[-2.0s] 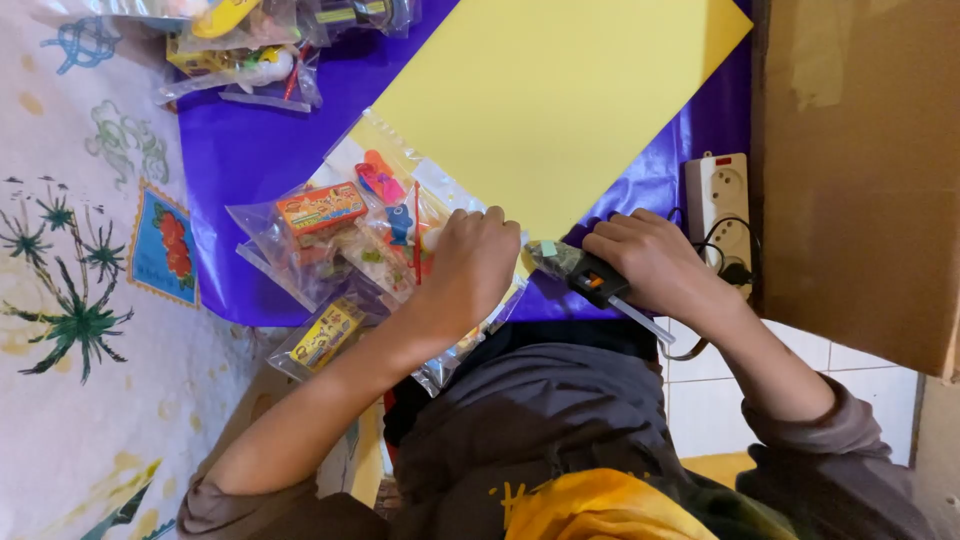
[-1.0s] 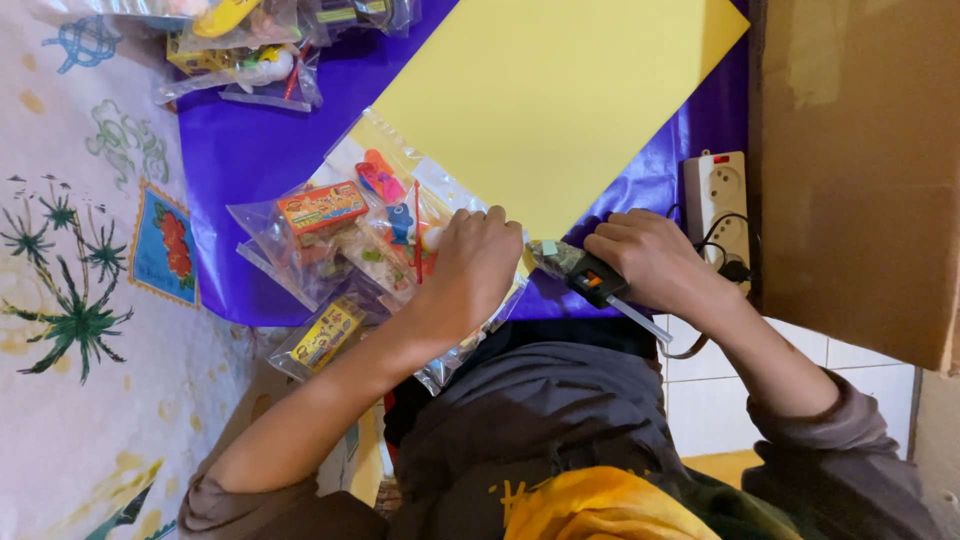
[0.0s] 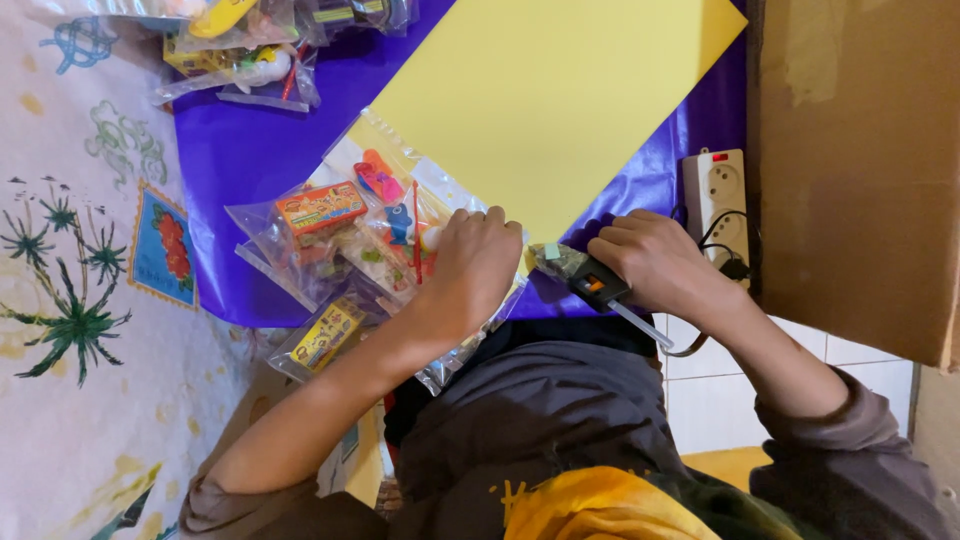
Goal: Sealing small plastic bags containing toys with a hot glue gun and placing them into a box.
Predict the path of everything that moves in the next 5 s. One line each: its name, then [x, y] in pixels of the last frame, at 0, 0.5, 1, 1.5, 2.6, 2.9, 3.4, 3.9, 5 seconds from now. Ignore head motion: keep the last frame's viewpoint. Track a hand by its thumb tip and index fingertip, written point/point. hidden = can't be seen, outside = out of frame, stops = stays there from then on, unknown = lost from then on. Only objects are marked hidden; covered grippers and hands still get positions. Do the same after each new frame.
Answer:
black hot glue gun: [590, 279] [593, 280] [596, 284] [598, 285] [635, 248] [609, 249] [608, 233] [514, 212] [616, 190]
clear toy bag with pink box: [468, 339] [468, 339] [469, 339] [462, 345] [440, 311] [449, 313] [453, 315] [453, 306] [447, 311]
left hand: [497, 251]/[503, 248] [497, 249]/[503, 249] [497, 249]/[503, 249] [508, 249]/[508, 249] [532, 268]/[520, 247] [537, 289]/[525, 258] [539, 292]/[525, 258] [552, 320]/[522, 282] [545, 281]/[522, 238]
right hand: [594, 264]/[618, 263] [597, 269]/[620, 266] [602, 268]/[625, 270] [608, 275]/[624, 272] [608, 249]/[613, 238] [570, 254]/[577, 257] [570, 232]/[563, 232] [507, 228]/[528, 225] [616, 175]/[638, 165]

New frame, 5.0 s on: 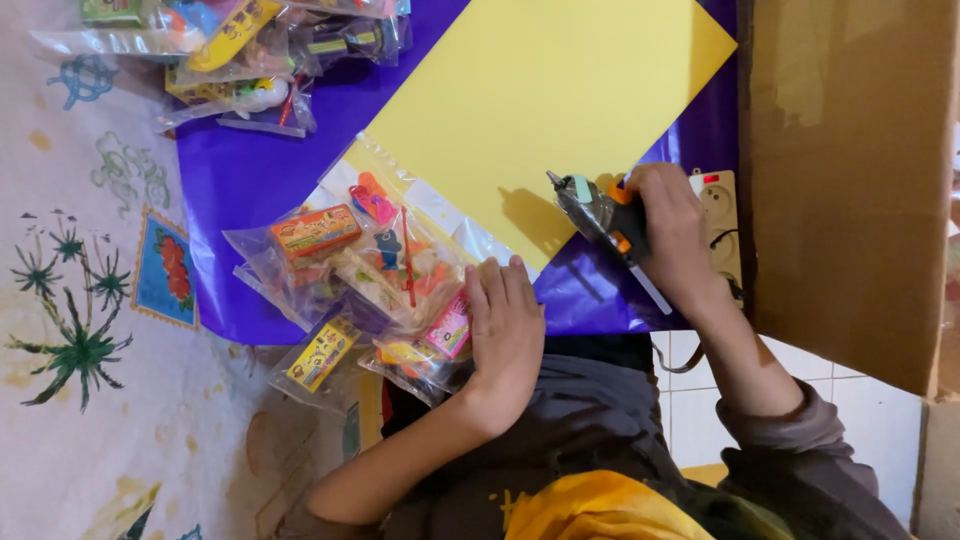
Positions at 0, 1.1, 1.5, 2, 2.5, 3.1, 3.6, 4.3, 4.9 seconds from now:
black hot glue gun: [607, 218] [601, 199] stops
left hand: [540, 304]/[517, 263] [530, 299]/[497, 268] [426, 263]/[425, 240] [303, 296]/[315, 281] [387, 360]/[378, 345] [322, 360]/[319, 331] [321, 345]/[323, 323] [294, 319]/[236, 293] [275, 326]/[286, 306]
right hand: [608, 204]/[629, 195] [515, 281]/[486, 249] [495, 273]/[462, 234] [505, 273]/[471, 242] [485, 263]/[459, 230] [495, 282]/[472, 253] [435, 299]/[400, 253] [430, 259]/[387, 229] [447, 258]/[413, 232]

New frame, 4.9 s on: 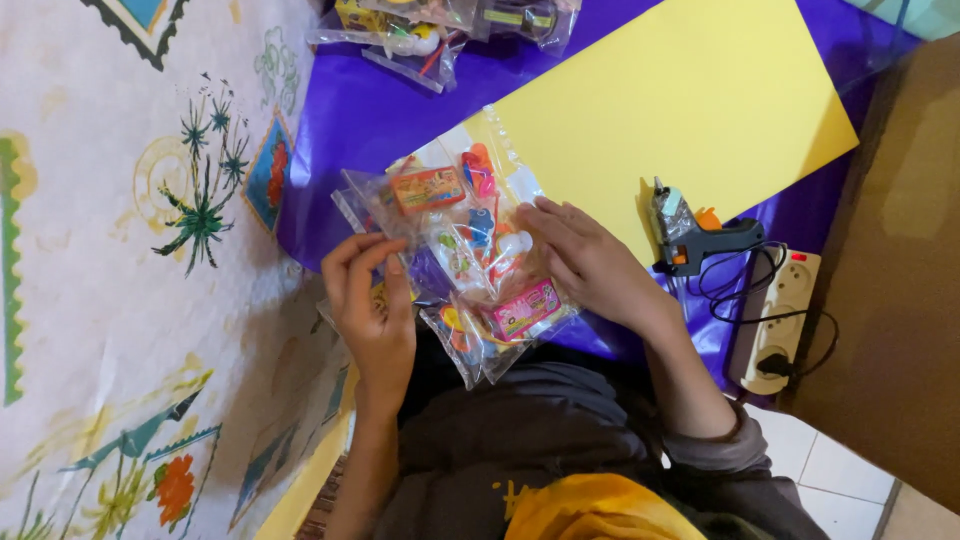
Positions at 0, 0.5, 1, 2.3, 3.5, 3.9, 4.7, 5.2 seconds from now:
left hand: [390, 258]/[404, 243] [513, 291]/[513, 246] [475, 273]/[474, 237] [620, 317]/[606, 268] [616, 308]/[597, 266] [604, 313]/[579, 268] [883, 508]/outside [819, 454]/[861, 462]
right hand: [548, 249]/[522, 215] [593, 296]/[561, 259] [577, 298]/[555, 264] [684, 300]/[667, 271] [901, 399]/[905, 360] [959, 475]/outside outside [913, 425]/[916, 395]

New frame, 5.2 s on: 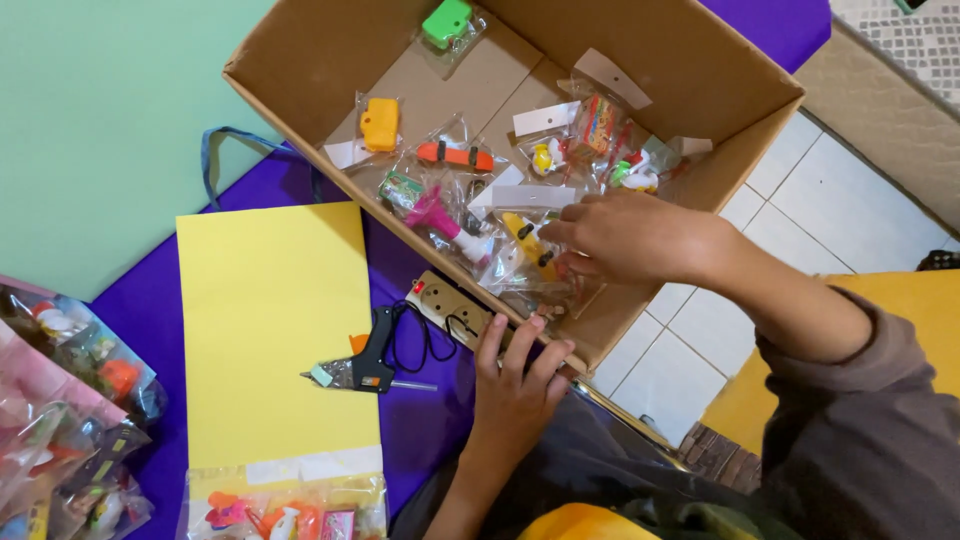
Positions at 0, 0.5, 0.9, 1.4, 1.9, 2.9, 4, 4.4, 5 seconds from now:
clear bag with yellow and green cylindrical toy: hidden hidden hidden hidden hidden hidden [578, 272] [494, 303] [348, 461]
clear bag with orange-yellow toy camera: [379, 125] [379, 125] [365, 102] [437, 150] [404, 115] stops
left hand: [562, 359]/[567, 345] [553, 357]/[556, 338] [556, 355]/[548, 334] [561, 353]/[556, 333] [557, 361]/[557, 343] [565, 364]/[557, 349] [563, 360]/[560, 338] [472, 366]/[456, 319] [367, 437]/[345, 439]
right hand: [572, 263]/[556, 236] [474, 202]/[432, 171] [405, 179]/[349, 121] [446, 209]/[443, 198] [599, 207]/[618, 206] [564, 236]/[552, 251] [590, 260]/[582, 264] [513, 278]/[480, 289] [326, 434]/[331, 423]

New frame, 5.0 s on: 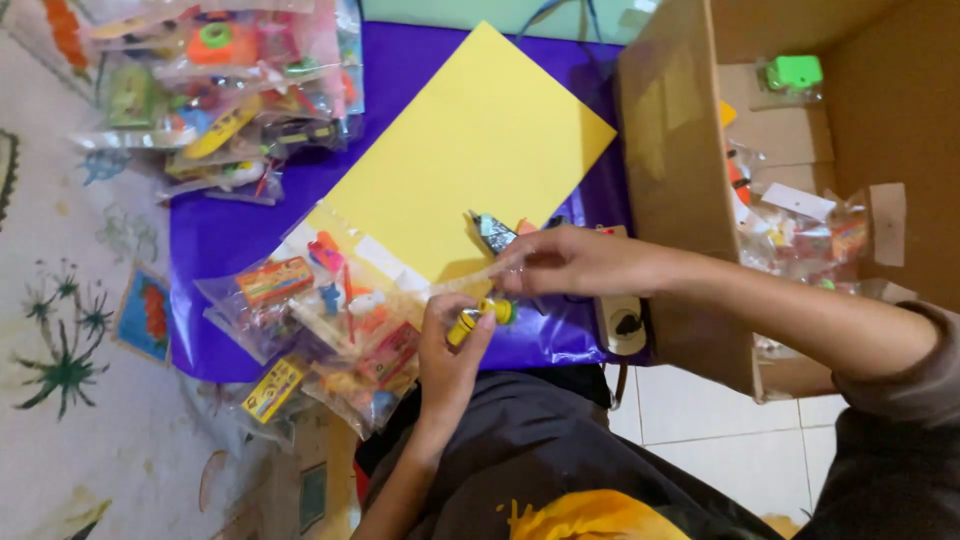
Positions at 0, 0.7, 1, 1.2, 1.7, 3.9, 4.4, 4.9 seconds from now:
clear bag with yellow and green cylindrical toy: [477, 316] [504, 350] [499, 342] [507, 345] [503, 317] [503, 302] [494, 318] [482, 322]
left hand: [496, 315]/[474, 301] [540, 364]/[509, 318] [522, 346]/[501, 319] [531, 352]/[507, 316] [522, 336]/[488, 285] outside [519, 323]/[505, 293] [476, 298]/[477, 296]
right hand: [510, 285]/[496, 280] [527, 317]/[516, 309] [522, 320]/[520, 303] [524, 323]/[517, 318] [525, 289]/[529, 288] [538, 297]/[520, 291] [532, 288]/[505, 279] [541, 297]/[500, 243]

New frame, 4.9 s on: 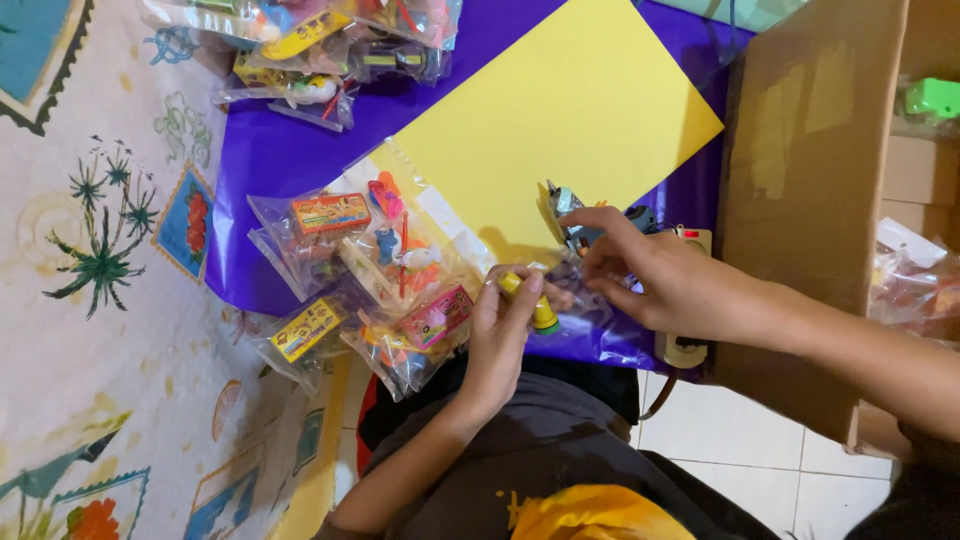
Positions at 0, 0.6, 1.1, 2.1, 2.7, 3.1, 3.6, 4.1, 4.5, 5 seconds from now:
clear bag with yellow and green cylindrical toy: [537, 301] [535, 303] [544, 312] [576, 308] [573, 323] [575, 320] [571, 311] [580, 317] stops
left hand: [534, 275]/[532, 273] [532, 277]/[525, 278] [567, 291]/[539, 293] [572, 285]/[569, 275] [557, 281]/[560, 278] [561, 286]/[567, 281] [549, 279]/[554, 279] [569, 287]/[571, 286] stops
right hand: [607, 285]/[574, 220] [607, 291]/[593, 287] [607, 306]/[588, 302] [608, 280]/[591, 258] [605, 286]/[588, 273] [613, 267]/[597, 270] [614, 264]/[600, 269] [604, 298]/[589, 278] [607, 284]/[600, 280] [612, 281]/[606, 283]

